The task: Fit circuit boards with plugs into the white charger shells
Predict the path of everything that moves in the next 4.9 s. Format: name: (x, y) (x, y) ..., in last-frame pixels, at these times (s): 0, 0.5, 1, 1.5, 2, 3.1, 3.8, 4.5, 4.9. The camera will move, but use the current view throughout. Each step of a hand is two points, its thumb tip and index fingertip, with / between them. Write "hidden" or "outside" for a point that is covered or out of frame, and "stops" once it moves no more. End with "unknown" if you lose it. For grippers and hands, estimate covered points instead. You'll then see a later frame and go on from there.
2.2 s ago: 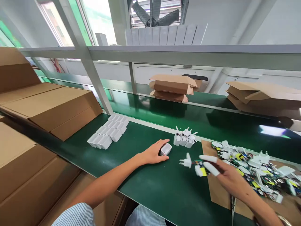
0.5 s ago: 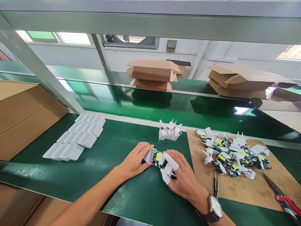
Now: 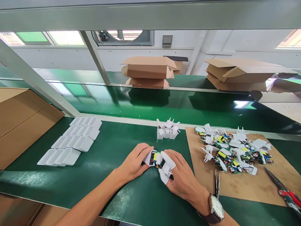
white charger shell: (149, 158) (149, 158) (149, 158) (149, 158) (151, 160) (154, 161) (150, 160) (156, 161) (157, 161)
circuit board with plug: (156, 159) (156, 158) (156, 158) (156, 158) (156, 160) (152, 155) (146, 157) (157, 148) (156, 147)
left hand: (129, 157)/(134, 144) (130, 158)/(134, 145) (130, 158)/(134, 144) (130, 158)/(134, 144) (133, 161)/(136, 147) (130, 157)/(129, 145) (129, 158)/(124, 155) (135, 165)/(132, 146) (136, 167)/(132, 147)
right hand: (145, 164)/(140, 150) (143, 165)/(139, 148) (145, 164)/(138, 150) (145, 165)/(138, 152) (142, 166)/(136, 153) (140, 163)/(131, 156) (139, 163)/(131, 156) (139, 157)/(133, 154) (139, 158)/(132, 155)

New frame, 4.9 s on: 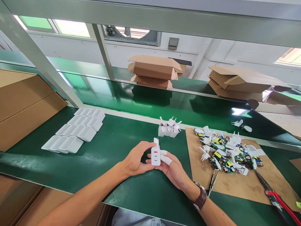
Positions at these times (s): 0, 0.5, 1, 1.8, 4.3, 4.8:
white charger shell: (156, 156) (145, 143) (110, 137) (161, 135) stops
circuit board with plug: (156, 143) (152, 134) (122, 117) (155, 122) hidden hidden
circuit board with plug: (243, 126) (243, 126) (243, 126) (243, 126) (243, 126) (248, 131)
left hand: (136, 161)/(134, 141) (140, 159)/(135, 136) (101, 135)/(95, 122) (120, 128)/(118, 116) unknown
right hand: (139, 152)/(133, 150) (143, 152)/(137, 148) (131, 167)/(126, 157) (138, 159)/(130, 150) (181, 110)/(179, 111) (186, 120)/(184, 114)

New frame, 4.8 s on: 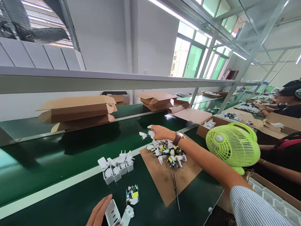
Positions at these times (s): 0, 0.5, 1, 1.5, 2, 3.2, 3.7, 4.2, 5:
white charger shell: hidden (114, 210) (119, 192) (112, 189) (110, 194) (113, 191) (113, 191) (113, 192) (119, 185)
circuit board with plug: (132, 195) (132, 195) (135, 183) (125, 179) (125, 185) (118, 188) (118, 187) (118, 187) (118, 181)
circuit board with plug: (149, 134) (178, 138) hidden hidden hidden hidden hidden hidden hidden
right hand: (132, 134)/(129, 130) (158, 141)/(150, 136) (117, 190)/(115, 190) (111, 194)/(103, 192) (112, 197)/(102, 191) (110, 204)/(95, 197) (109, 203)/(96, 195) (109, 204)/(97, 193) (107, 209)/(95, 200)

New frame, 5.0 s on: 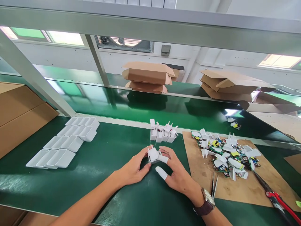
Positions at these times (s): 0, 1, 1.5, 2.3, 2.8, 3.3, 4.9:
white charger shell: (153, 156) (153, 162) (154, 162) (156, 163) (157, 164) (151, 161) hidden
circuit board with plug: (153, 153) (150, 161) (148, 162) (158, 153) (158, 153) (160, 152) hidden
left hand: (129, 161)/(132, 144) (127, 157)/(128, 147) (126, 157)/(124, 152) (130, 161)/(130, 146) (131, 163)/(131, 147) (129, 159)/(129, 144) (72, 132)/(73, 130)
right hand: (139, 164)/(134, 152) (137, 161)/(132, 156) (136, 160)/(132, 151) (137, 154)/(130, 151) stops

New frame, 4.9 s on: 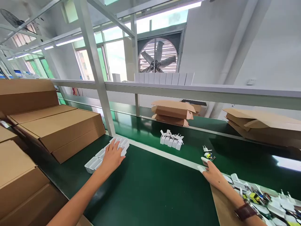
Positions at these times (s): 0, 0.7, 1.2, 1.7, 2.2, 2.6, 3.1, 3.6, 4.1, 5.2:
white charger shell: (122, 151) (168, 186) (165, 182) (167, 189) (163, 194) (167, 199) (168, 202) (168, 203) (175, 207) (173, 204)
circuit board with plug: (208, 154) (205, 153) (191, 167) (185, 208) (182, 206) (180, 197) (179, 200) (178, 201) (180, 206) (165, 194)
left hand: (102, 150)/(103, 149) (148, 194)/(149, 186) (145, 191)/(145, 184) (142, 187)/(143, 183) (141, 191)/(142, 169) (143, 190)/(147, 173) (144, 192)/(150, 175) (145, 195)/(150, 174) (147, 201)/(153, 176) (143, 187)/(144, 177)

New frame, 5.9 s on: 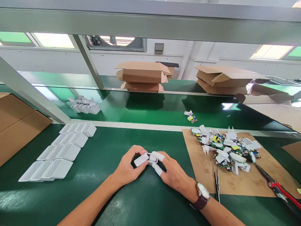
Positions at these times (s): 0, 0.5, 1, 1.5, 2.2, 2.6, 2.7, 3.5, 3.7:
white charger shell: (152, 159) (152, 158) (153, 161) (147, 156) (145, 133) stops
circuit board with plug: (143, 159) (154, 146) (154, 148) (149, 149) (147, 124) stops
white charger shell: hidden hidden hidden (97, 133) (97, 133) (107, 129) (126, 134) (143, 163) (142, 165)
circuit board with plug: (191, 118) (191, 118) (191, 118) (191, 118) (191, 118) (191, 118) (191, 118) (156, 114) (169, 127)
left hand: (124, 157)/(122, 153) (127, 161)/(126, 146) (128, 162)/(128, 148) (125, 156)/(124, 142) (105, 131)/(104, 119) (81, 122)/(79, 127) (94, 127)/(93, 131) (134, 171)/(130, 159) (133, 170)/(131, 157)
right hand: (135, 161)/(129, 154) (134, 155)/(127, 151) (134, 157)/(128, 153) (133, 157)/(128, 149) (133, 166)/(123, 162) (131, 168)/(123, 164) (132, 165)/(125, 161) (138, 118)/(137, 114) (148, 128)/(148, 121)

